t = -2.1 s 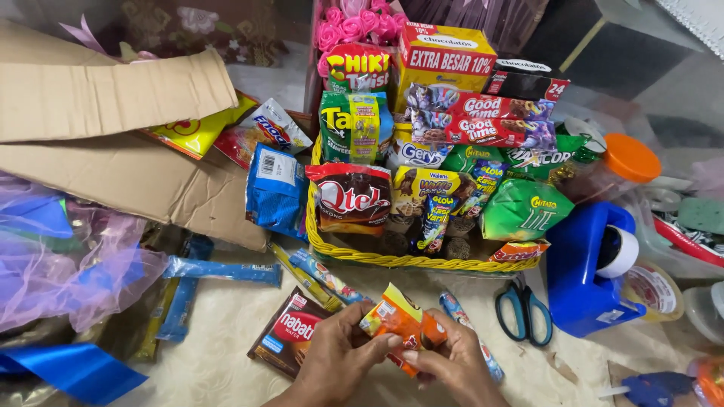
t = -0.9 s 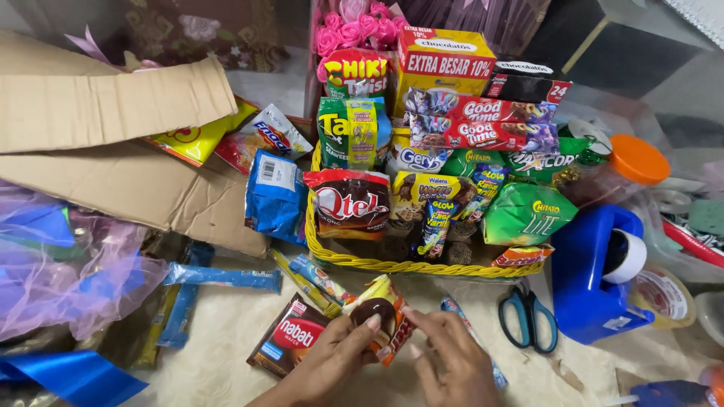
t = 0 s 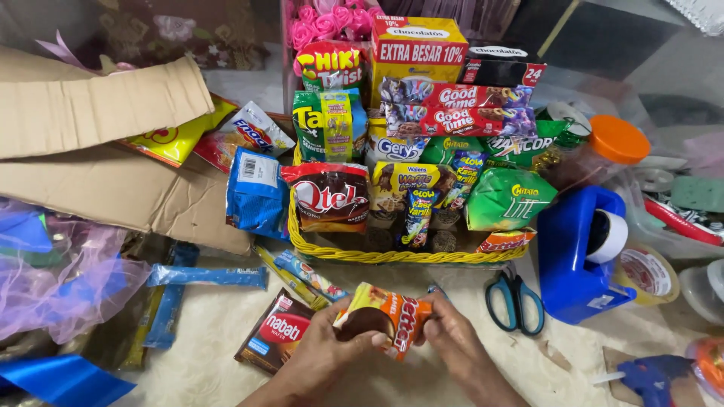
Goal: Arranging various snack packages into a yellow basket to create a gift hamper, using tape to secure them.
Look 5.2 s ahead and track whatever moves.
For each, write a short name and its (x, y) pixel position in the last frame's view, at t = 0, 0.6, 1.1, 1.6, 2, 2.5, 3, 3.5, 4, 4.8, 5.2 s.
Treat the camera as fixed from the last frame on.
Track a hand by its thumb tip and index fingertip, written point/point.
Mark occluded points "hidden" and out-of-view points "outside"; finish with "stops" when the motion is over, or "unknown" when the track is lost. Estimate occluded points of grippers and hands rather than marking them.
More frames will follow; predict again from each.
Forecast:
orange Better biscuit packet: (384, 319) (406, 325) (401, 328) (399, 333) (402, 333) (402, 338) (413, 342) (410, 315) (397, 303) (426, 299) (479, 284)
left hand: (386, 335)/(383, 308) (387, 338)/(398, 319) (384, 325)/(385, 301) (383, 326)/(383, 325) (391, 337)/(395, 319) (391, 340)/(396, 321) (389, 327)/(398, 314) (413, 324)/(400, 281) (405, 323)/(385, 274) (443, 329)/(433, 287) (496, 312)/(485, 269)
right hand: (429, 322)/(405, 311) (427, 308)/(420, 278) (429, 317)/(410, 291) (415, 319)/(410, 325) (417, 318)/(402, 316) (411, 340)/(396, 305) (426, 344)/(414, 311) (440, 318)/(428, 288) (419, 318)/(404, 306) (440, 319)/(450, 336) (569, 354)/(554, 354)

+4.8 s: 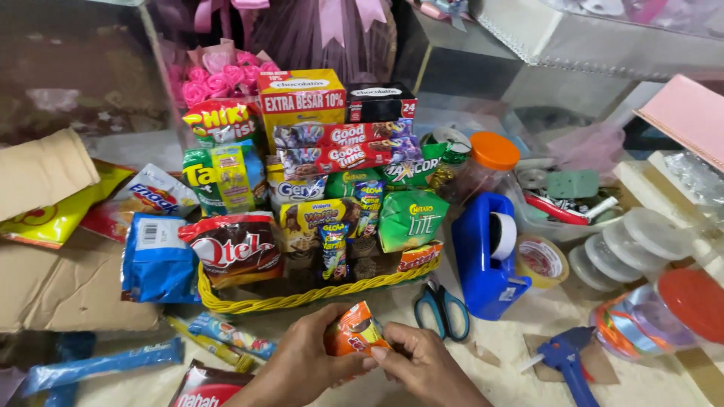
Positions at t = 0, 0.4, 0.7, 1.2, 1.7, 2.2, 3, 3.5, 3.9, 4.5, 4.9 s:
orange Better biscuit packet: (356, 332) (401, 306) (422, 297) (414, 297) (416, 296) (417, 296) (420, 298) (421, 300) (421, 299) (417, 292) (414, 300)
left hand: (374, 359)/(362, 318) (418, 330)/(406, 290) (440, 316)/(430, 283) (429, 314)/(418, 278) (431, 314)/(419, 276) (432, 315)/(419, 277) (435, 321)/(426, 284) (437, 321)/(429, 285) (436, 322)/(430, 284) (432, 313)/(421, 278) (435, 317)/(423, 280)
right hand: (373, 350)/(386, 364) (492, 353)/(481, 357) (546, 269)/(541, 273) (511, 268)/(512, 274) (523, 282)/(524, 294) (514, 290)/(514, 304) (513, 295)/(519, 306) (515, 296)/(520, 310) (509, 301)/(521, 317) (459, 327)/(455, 333) (444, 314)/(436, 313)

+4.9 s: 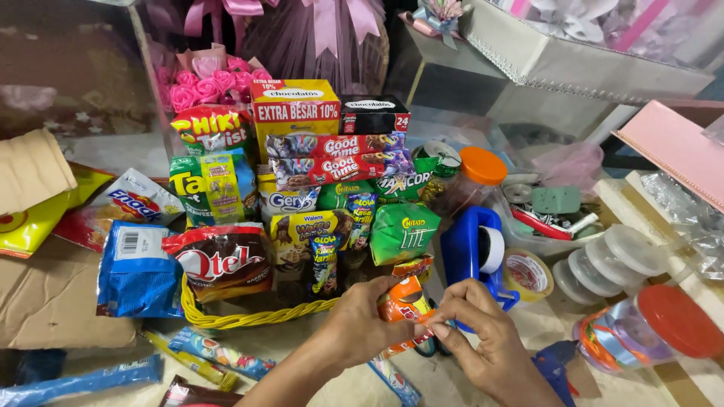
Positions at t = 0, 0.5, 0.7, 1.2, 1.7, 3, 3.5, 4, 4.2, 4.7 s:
orange Better biscuit packet: (405, 311) (403, 314) (404, 312) (399, 307) (397, 306) (400, 297) (400, 297) (401, 294) (407, 300) (417, 310)
left hand: (426, 328)/(413, 291) (419, 324)/(422, 295) (416, 322)/(415, 292) (409, 315)/(399, 283) (407, 314)/(395, 281) (410, 311)/(398, 274) (416, 314)/(397, 273) (407, 308)/(400, 275) (412, 310)/(405, 284) (417, 316)/(417, 287)
right hand: (436, 325)/(427, 324) (435, 321)/(432, 313) (450, 328)/(445, 329) (442, 334)/(445, 340) (447, 331)/(445, 341) (426, 316)/(425, 319) (426, 316)/(424, 319) (420, 322)/(417, 317) (420, 321)/(420, 321) (422, 322)/(419, 314)

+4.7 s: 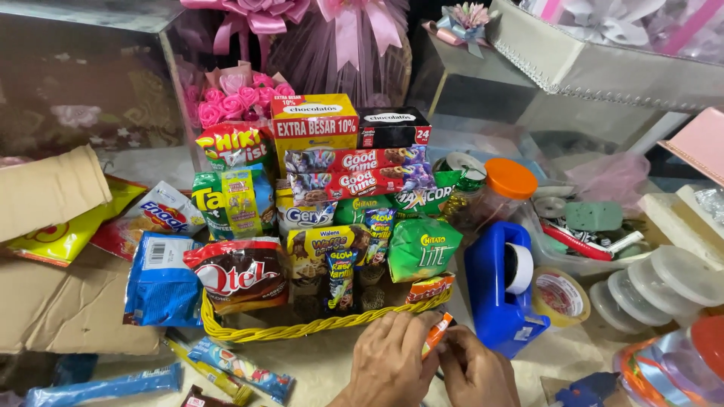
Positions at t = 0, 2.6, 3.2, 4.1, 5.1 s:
orange Better biscuit packet: (436, 333) (369, 360) (379, 359) (367, 386) (330, 356)
left hand: (434, 342)/(435, 311) outside outside (359, 404)/(372, 389) (311, 347)/(325, 334)
right hand: (441, 346)/(438, 337) (394, 349)/(405, 370) (408, 347)/(409, 374) (397, 383)/(380, 367) (415, 348)/(436, 297)

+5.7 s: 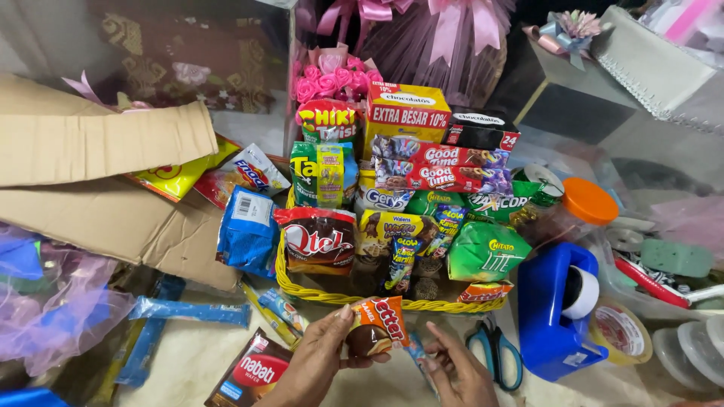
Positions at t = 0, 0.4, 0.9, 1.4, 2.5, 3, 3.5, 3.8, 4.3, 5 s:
orange Better biscuit packet: (374, 328) (371, 322) (374, 325) (392, 354) (416, 305) (324, 271) (316, 269) (317, 271) (306, 270) (307, 276)
left hand: (350, 302)/(381, 308) (345, 299)/(373, 309) (347, 301)/(377, 306) (374, 322)/(400, 335) (379, 339)/(377, 313) (288, 279)/(302, 265) (302, 289)/(303, 262) (317, 286)/(300, 262) (313, 282)/(291, 269) (299, 287)/(279, 269)
right hand: (430, 357)/(430, 321) (420, 374)/(416, 333) (427, 351)/(421, 325) (419, 335)/(408, 337) (434, 308)/(429, 293) (338, 281)/(325, 257) (334, 275)/(317, 252) (333, 281)/(320, 259) (338, 287)/(310, 262) (610, 319)/(610, 337)

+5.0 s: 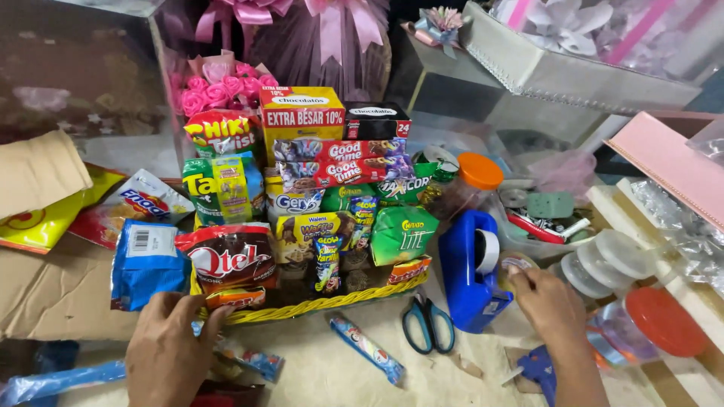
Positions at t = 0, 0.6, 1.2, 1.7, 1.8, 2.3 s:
orange Better biscuit packet: (235, 298) (235, 298) (235, 298) (234, 297) (237, 299) (251, 299)
left hand: (228, 312)/(202, 299) (231, 312)/(202, 295) (229, 312)/(203, 298) (232, 311)/(200, 299) (235, 310)/(205, 299) (241, 309)/(232, 296)
right hand: (511, 268)/(515, 283) (491, 276)/(511, 277) (504, 294)/(504, 292) (495, 303)/(496, 312) (494, 303)/(499, 314) (497, 302)/(504, 309)

